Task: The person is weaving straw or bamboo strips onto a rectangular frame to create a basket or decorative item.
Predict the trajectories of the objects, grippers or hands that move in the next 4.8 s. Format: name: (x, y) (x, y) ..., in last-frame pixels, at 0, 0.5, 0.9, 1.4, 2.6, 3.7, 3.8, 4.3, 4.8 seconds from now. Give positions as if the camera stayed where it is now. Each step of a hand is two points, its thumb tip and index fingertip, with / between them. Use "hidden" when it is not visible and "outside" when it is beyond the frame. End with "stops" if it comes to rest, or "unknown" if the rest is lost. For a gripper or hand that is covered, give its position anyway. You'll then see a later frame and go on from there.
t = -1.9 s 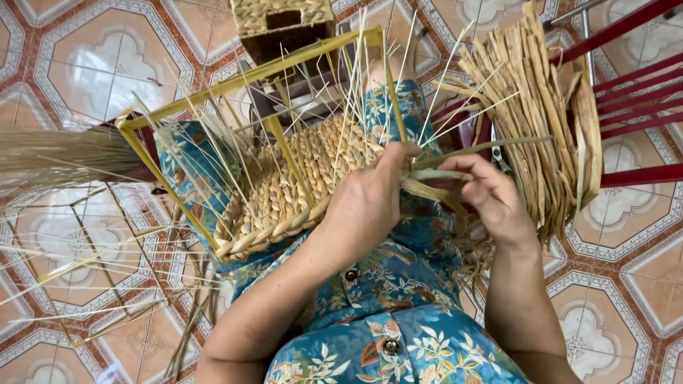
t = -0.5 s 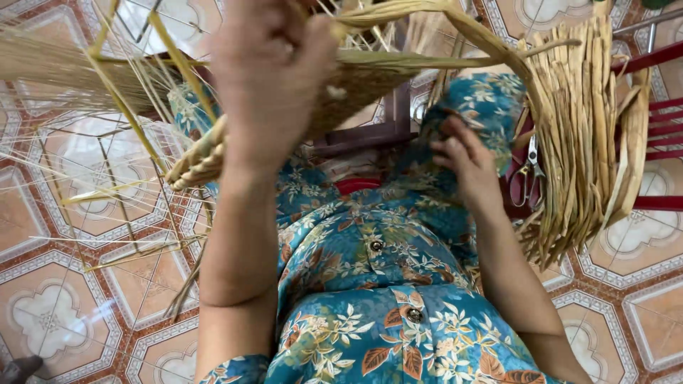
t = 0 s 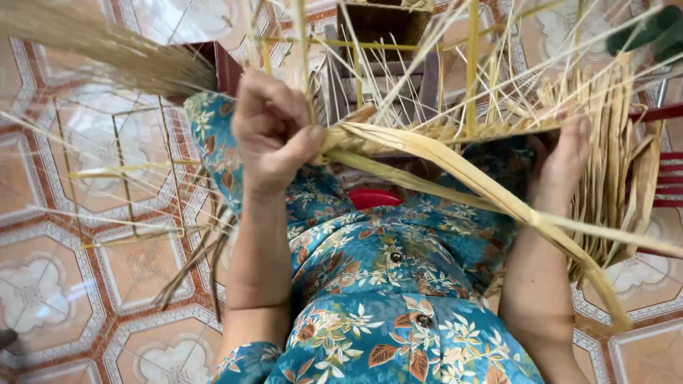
rectangular basket frame with woven base: (438, 91) (406, 96) (400, 92) (406, 90) (403, 85) (411, 86) (413, 85) (406, 88) (412, 88)
long tan straw strip: (480, 183) (410, 228) (409, 216) (401, 185) (454, 155) (391, 197) (392, 199) (382, 205) (387, 209)
short greenish straw strip: (416, 181) (320, 174) (318, 168) (315, 161) (308, 151) (338, 145) (345, 128) (332, 137) (363, 145)
left hand: (314, 123)/(282, 106) (290, 141)/(293, 121) (288, 137)/(286, 127) (290, 137)/(286, 124) (304, 129)/(304, 124) (306, 129)/(309, 124) (318, 139)/(320, 129) (299, 131)/(300, 125) (322, 132)/(329, 124)
right hand: (580, 117)/(580, 108) (522, 137)/(529, 126) (431, 161)/(424, 152) (314, 150)/(302, 131) (350, 152)/(326, 127) (353, 160)/(349, 149) (361, 139)/(357, 129) (329, 120)/(324, 113) (365, 159)/(369, 122)

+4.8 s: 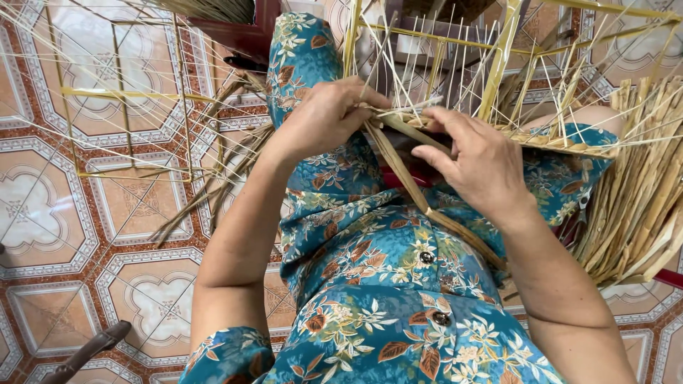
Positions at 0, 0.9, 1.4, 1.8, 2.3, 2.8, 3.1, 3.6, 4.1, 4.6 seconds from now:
long tan straw strip: (427, 208) (428, 206) (499, 117) (479, 116) (458, 136) (452, 138) (462, 152) (522, 200) (400, 121) hidden
short greenish straw strip: (416, 134) (415, 131) (404, 133) (408, 160) (429, 184) (427, 173) (410, 157) (482, 67) (459, 62) (468, 81)
left hand: (373, 111)/(382, 103) (356, 109)/(349, 101) (388, 118)/(383, 110) (368, 105)/(373, 99) (388, 113)/(392, 104) (386, 104)/(375, 85) (394, 108)/(392, 104) (399, 100)/(395, 96) (400, 106)/(400, 100) (391, 123)/(390, 113)
right hand: (416, 150)/(429, 110) (431, 163)/(442, 145) (430, 144)/(430, 131) (421, 112)/(415, 103) (448, 146)/(459, 108) (455, 153)/(466, 146) (428, 181)/(434, 170) (416, 119)/(414, 115) (409, 108)/(407, 105) (405, 108)/(403, 113)

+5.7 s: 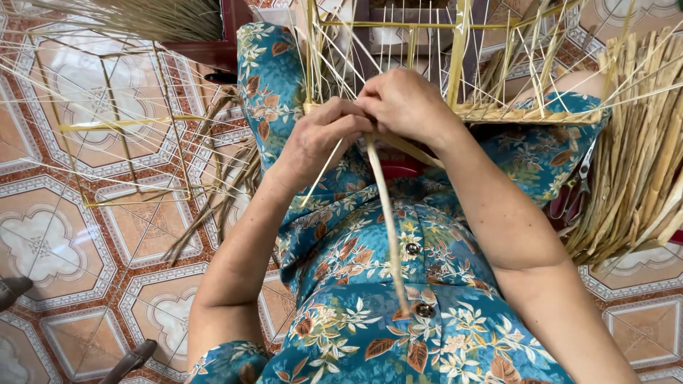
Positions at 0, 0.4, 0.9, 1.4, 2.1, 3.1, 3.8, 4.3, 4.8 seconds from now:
long tan straw strip: (425, 158) (420, 153) (432, 164) (429, 161) (438, 132) (426, 135) (488, 157) (496, 144) (498, 106)
short greenish straw strip: (386, 213) (409, 67) (417, 117) (464, 126) (433, 123) (410, 125) (457, 125) (440, 130) (424, 135)
left hand: (361, 134)/(366, 125) (371, 102)/(373, 97) (384, 118)/(391, 101) (374, 119)/(368, 99) (368, 92)/(365, 89) unknown
right hand: (361, 103)/(362, 111) (422, 114)/(416, 113) (435, 126)/(445, 112) (425, 163)/(432, 145) (458, 145)/(456, 129) (452, 144)/(450, 135) (535, 183)/(536, 155) (583, 172)/(575, 154) (398, 110)/(389, 101)

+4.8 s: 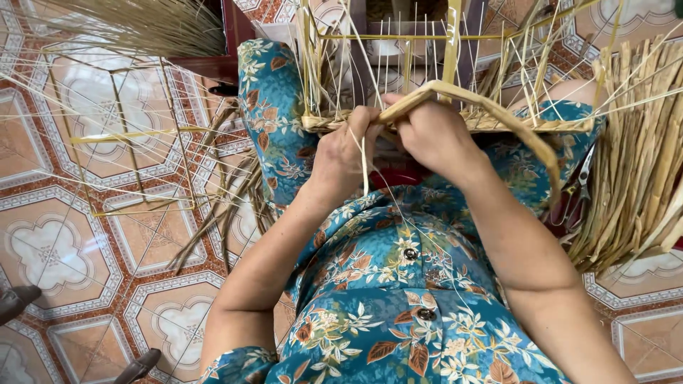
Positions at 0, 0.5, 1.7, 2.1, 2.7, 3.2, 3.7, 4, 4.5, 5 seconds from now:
metal scissors: (576, 192) (576, 192) (576, 192) (576, 192) (576, 192) (576, 192) (576, 192) (576, 192) (588, 204) (576, 181)
long tan straw strip: (491, 107) (525, 103) (444, 134) (429, 135) (511, 210) (511, 202) (398, 112) stops
short greenish straw strip: (416, 137) (403, 141) (394, 149) (405, 142) (405, 51) (471, 97) (472, 145) (465, 142) hidden hidden
left hand: (375, 123)/(372, 117) (381, 107)/(384, 107) (377, 112)/(377, 92) (384, 116)/(384, 110) (383, 109)/(382, 106) (408, 130)/(418, 112) (388, 114)/(390, 77) (384, 73)/(376, 29) outside outside/(283, 3)
right hand: (391, 113)/(383, 104) (458, 120)/(444, 121) (427, 176)/(407, 170) (424, 162)/(424, 148) (419, 131)/(407, 126) (435, 114)/(444, 111) (440, 144)/(444, 140) (493, 160)/(493, 146) (593, 203)/(591, 196) (556, 189)/(557, 181)

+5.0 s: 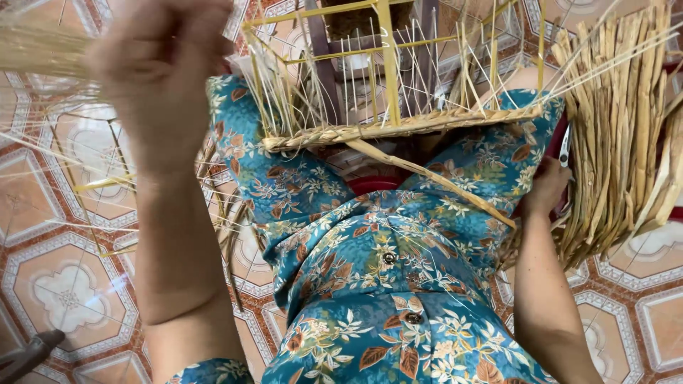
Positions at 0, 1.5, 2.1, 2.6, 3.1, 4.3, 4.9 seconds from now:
rectangular basket frame with woven base: (393, 77) (393, 77) (393, 77) (393, 77) (400, 64) (402, 75) (407, 66)
metal scissors: (561, 160) (571, 155) (364, 144) (344, 145) (351, 146) (551, 182) (559, 158)
long tan straw strip: (438, 179) (438, 179) (438, 179) (438, 179) (438, 179) (456, 177) (462, 174)
left hand: (215, 19)/(220, 28) (228, 45)/(241, 49) (212, 120)/(220, 115) (182, 164)/(182, 152) (292, 124)/(295, 133) (366, 109)/(366, 105) (367, 109)/(365, 101)
right hand: (546, 170)/(545, 162) (581, 150)/(586, 144) (371, 170)/(364, 139) (344, 161)/(337, 139) (351, 163)/(342, 141) (539, 195)/(563, 180) (591, 143)/(600, 128)

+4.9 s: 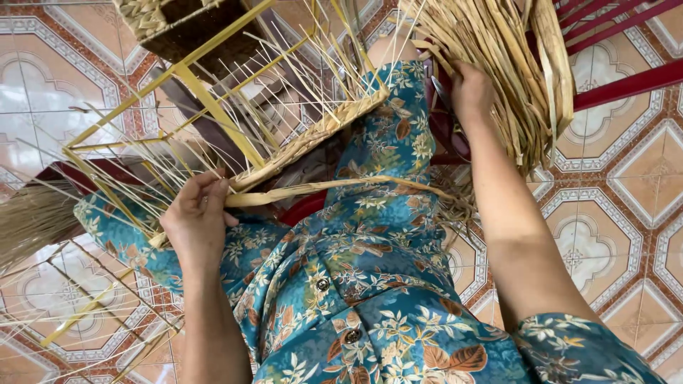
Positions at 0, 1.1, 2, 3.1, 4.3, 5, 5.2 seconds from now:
rectangular basket frame with woven base: (235, 123) (194, 147) (195, 139) (199, 139) (215, 127) (203, 135) (195, 139)
long tan straw strip: (347, 182) (301, 188) (311, 167) (258, 198) (325, 125) (289, 148) (280, 153)
tan straw strip: hidden hidden (210, 179) (281, 171) hidden (280, 205) (260, 200)
left hand: (224, 180)/(220, 172) (241, 229)/(210, 200) (193, 195)/(179, 189) (192, 186)/(179, 188) (214, 175)/(216, 171) (191, 186)/(187, 184) (206, 187)/(181, 176)
right hand: (456, 76)/(455, 61) (490, 97)/(485, 90) (216, 183)/(208, 173) (256, 208)/(250, 193) (247, 179)/(239, 171) (290, 170)/(295, 151) (280, 206)/(276, 167)

